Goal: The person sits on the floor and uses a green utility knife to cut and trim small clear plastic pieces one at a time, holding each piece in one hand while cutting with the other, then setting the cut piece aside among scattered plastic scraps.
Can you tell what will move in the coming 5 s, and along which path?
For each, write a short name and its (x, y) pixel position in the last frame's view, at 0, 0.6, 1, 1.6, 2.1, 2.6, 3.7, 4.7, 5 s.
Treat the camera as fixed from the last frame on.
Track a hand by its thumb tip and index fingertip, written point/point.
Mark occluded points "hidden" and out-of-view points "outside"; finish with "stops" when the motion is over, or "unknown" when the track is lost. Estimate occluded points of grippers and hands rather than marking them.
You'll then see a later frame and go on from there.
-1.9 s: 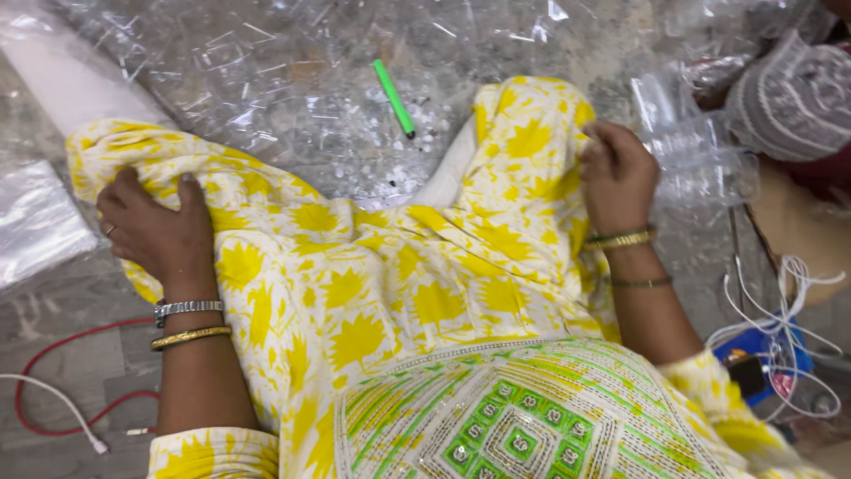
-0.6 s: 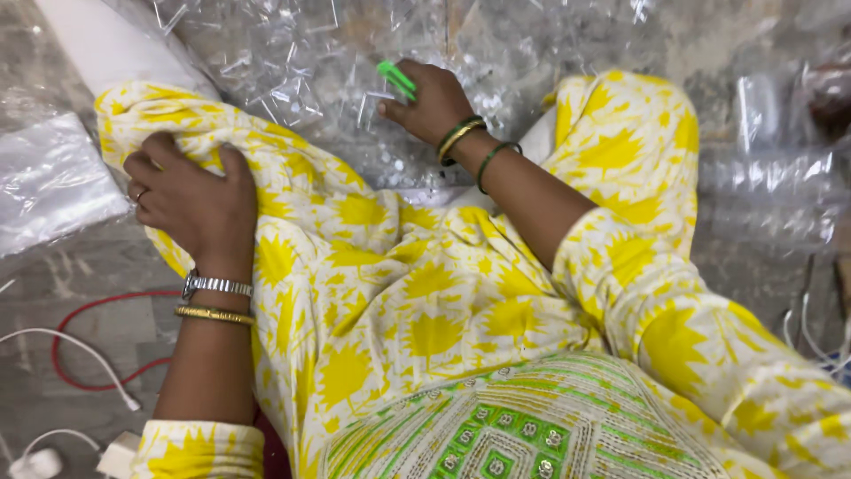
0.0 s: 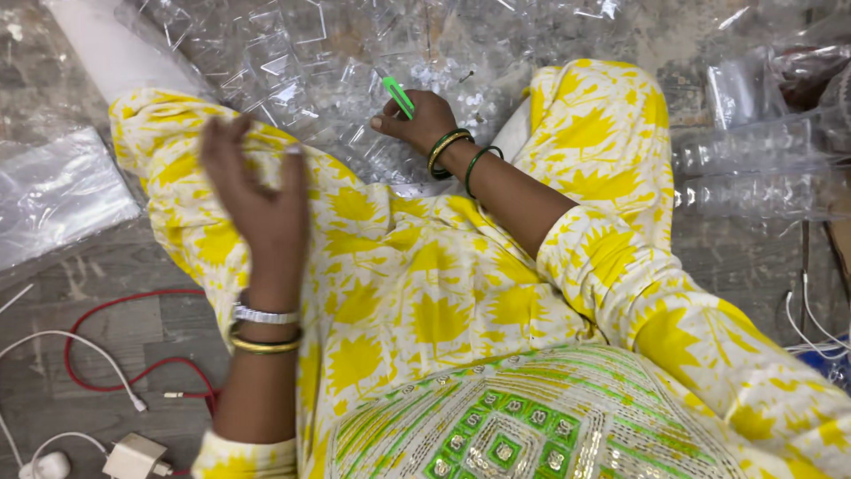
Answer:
green utility knife: (399, 97) (445, 106) (396, 133) (391, 142) (388, 126) (441, 63) (436, 120) outside outside
small clear plastic piece: (370, 136) (350, 156) (346, 158) (340, 158) (329, 154) hidden hidden hidden hidden
left hand: (295, 158)/(247, 130) (313, 125)/(342, 136) (322, 123)/(340, 157) (307, 133)/(330, 148) (292, 133)/(311, 144) (327, 124)/(322, 121) (317, 111)/(346, 125) (279, 120)/(322, 108) (272, 133)/(289, 121)
right hand: (373, 121)/(390, 119) (411, 104)/(403, 94) (406, 132)/(408, 134) (392, 141)/(404, 159) (375, 131)/(391, 158) (451, 72)/(452, 72) (399, 142)/(397, 133) unknown

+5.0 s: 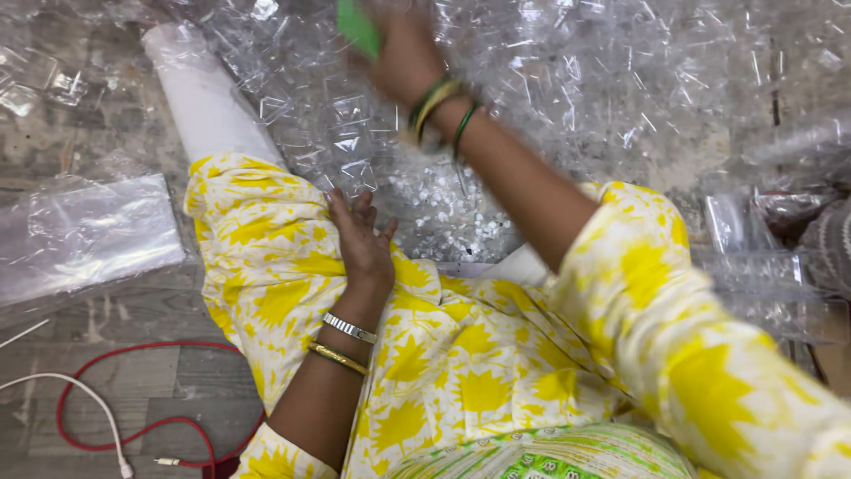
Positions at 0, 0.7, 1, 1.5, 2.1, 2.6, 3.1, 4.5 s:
green utility knife: (356, 27) (438, 185) (492, 191) (505, 196) (487, 212) (466, 231) (467, 230) (428, 231)
small clear plastic piece: hidden (406, 179) (445, 193) (430, 207) (420, 225) (423, 225) (421, 223) (411, 217)
left hand: (330, 201)/(339, 189) (384, 196)/(397, 197) (395, 198)/(421, 212) (398, 200)/(425, 209) (398, 193)/(425, 197) (395, 200)/(418, 184) (407, 198)/(415, 178) (364, 184)/(420, 187)
right hand: (343, 73)/(363, 37) (428, 198)/(438, 194) (459, 201)/(465, 197) (470, 202)/(465, 187) (456, 226)/(455, 217) (435, 236)/(431, 233) (438, 229)/(429, 221) (431, 236)/(434, 228)

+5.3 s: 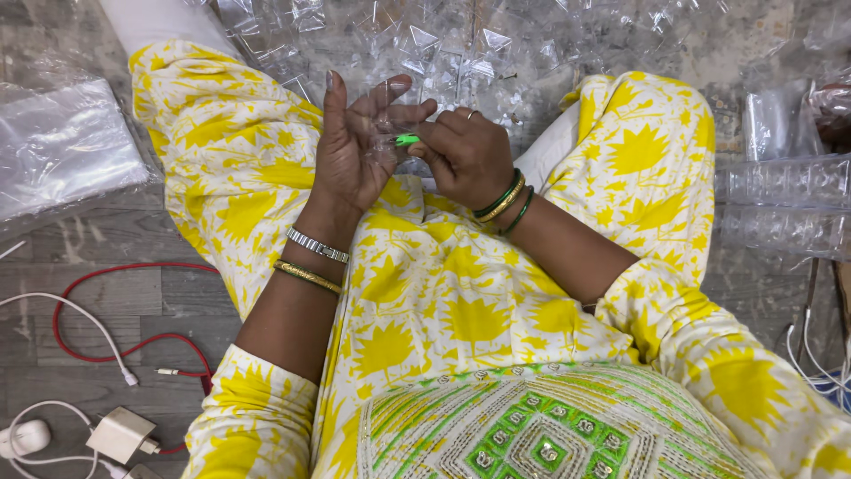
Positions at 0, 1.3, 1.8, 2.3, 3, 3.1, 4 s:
green utility knife: (408, 140) (440, 140) (450, 131) (465, 126) (430, 136) (420, 138) (422, 128)
small clear plastic piece: (388, 122) (400, 119) (382, 112) (410, 129) (386, 124) (391, 127) (383, 126)
left hand: (327, 74)/(406, 83) (362, 96)/(370, 86) (362, 97)/(362, 73) (382, 116)/(400, 76) (353, 90)/(376, 90) (353, 92)/(386, 93) (322, 78)/(399, 89)
right hand: (415, 149)/(421, 138) (406, 158)/(410, 142) (412, 149)/(412, 114) (434, 132)/(423, 131) (414, 153)/(432, 137) (421, 139)/(422, 133) (424, 139)/(422, 112)

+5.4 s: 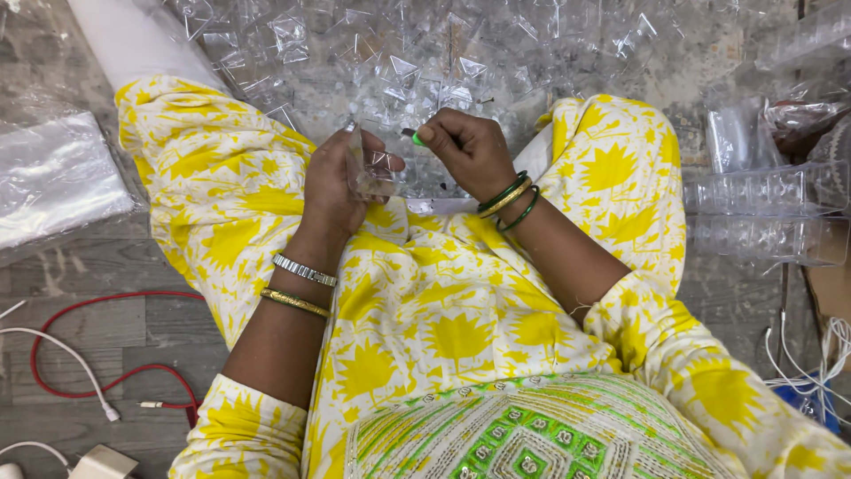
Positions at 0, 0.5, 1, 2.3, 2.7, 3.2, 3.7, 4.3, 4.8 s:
green utility knife: (418, 137) (417, 137) (413, 148) (469, 87) (430, 96) (428, 126) (417, 131) (408, 150) (449, 123)
small clear plastic piece: (371, 166) (363, 162) (339, 154) hidden hidden hidden hidden hidden hidden
small clear plastic piece: hidden hidden hidden hidden hidden (373, 142) (363, 157) (352, 147) (389, 153)
left hand: (346, 130)/(371, 143) (338, 126)/(358, 139) (307, 119)/(327, 133) (328, 123)/(349, 124) (342, 128)/(353, 128) (337, 124)/(352, 126) (326, 123)/(360, 131) (307, 122)/(336, 121) (365, 135)/(378, 129)
right hand: (423, 136)/(432, 147) (421, 132)/(429, 140) (416, 138)/(424, 160) (482, 93)/(474, 86) (439, 93)/(429, 64) (408, 143)/(408, 133) (424, 122)/(427, 145) (413, 139)/(411, 173) (413, 132)/(423, 136)

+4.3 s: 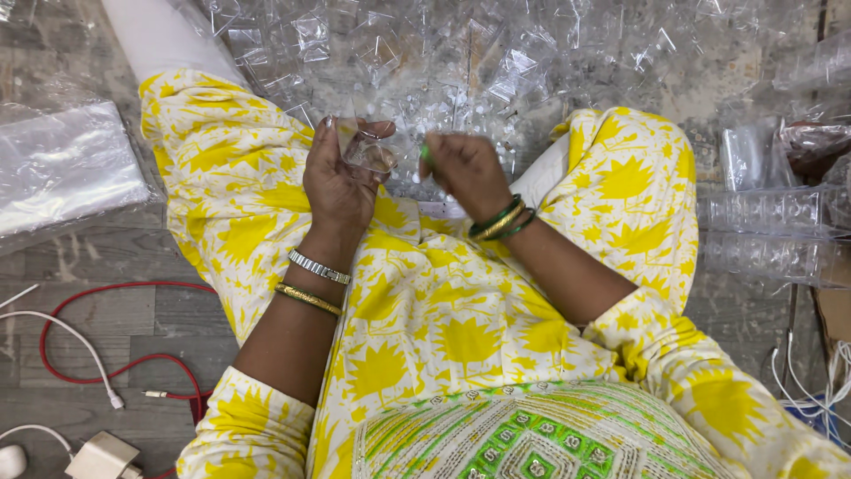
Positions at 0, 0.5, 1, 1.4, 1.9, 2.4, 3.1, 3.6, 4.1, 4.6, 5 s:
green utility knife: (424, 153) (466, 128) (444, 142) (417, 143) (408, 157) (398, 187) (449, 134) (422, 136) (418, 165) (516, 74) (428, 81)
small clear plastic piece: (368, 148) (405, 155) (370, 158) (375, 153) (364, 144) (367, 142) (389, 163) (372, 156) (364, 153) hidden hidden
left hand: (326, 121)/(354, 121) (383, 136)/(395, 131) (341, 130)/(357, 135) (335, 128)/(363, 139) (324, 132)/(351, 136) (327, 130)/(351, 134) (356, 128)/(381, 141) (339, 128)/(368, 135) (321, 123)/(353, 124) (333, 124)/(362, 125) (342, 124)/(358, 125)
right hand: (430, 143)/(426, 176) (430, 136)/(439, 140) (410, 155)/(429, 172) (424, 140)/(426, 153) (411, 155)/(410, 165) (400, 178)/(410, 192) (413, 144)/(430, 153) (425, 139)/(430, 145) (412, 179)/(402, 154) (523, 79)/(519, 60) (443, 77)/(423, 49)

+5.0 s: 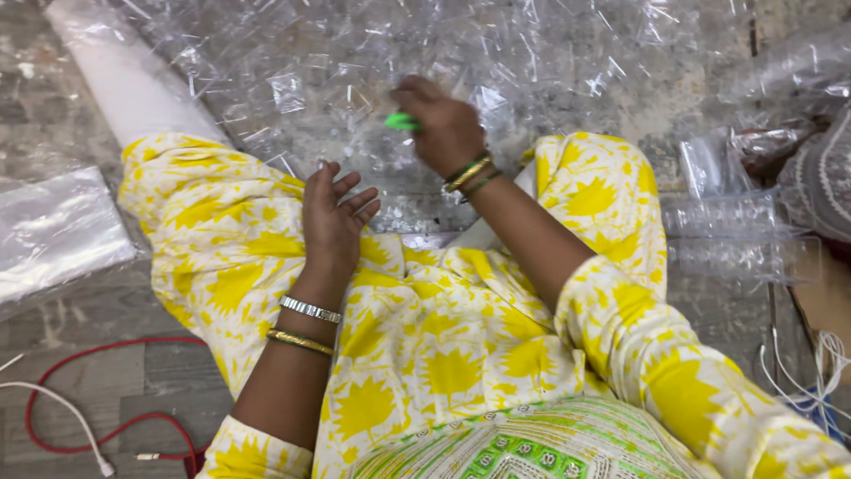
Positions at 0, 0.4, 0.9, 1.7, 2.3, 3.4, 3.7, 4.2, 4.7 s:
green utility knife: (400, 122) (380, 126) (434, 162) (409, 187) (421, 181) (437, 180) (443, 160) (424, 186) (392, 201)
small clear plastic piece: hidden hidden (369, 196) (348, 189) (376, 174) (382, 213) (363, 185) (366, 191) (349, 186)
left hand: (322, 169)/(338, 167) (326, 170)/(336, 168) (345, 167)/(361, 175) (333, 175)/(340, 176) (351, 165)/(358, 179) (349, 164)/(407, 184) (338, 165)/(348, 156) (362, 180)/(349, 160) (346, 169)/(335, 161)
right hand: (414, 118)/(393, 95) (379, 133)/(380, 127) (399, 175)/(400, 172) (401, 187)/(401, 197) (390, 194)/(402, 149) (424, 202)/(394, 161) (409, 172)/(416, 175) (395, 197)/(393, 197) (369, 224)/(403, 209)

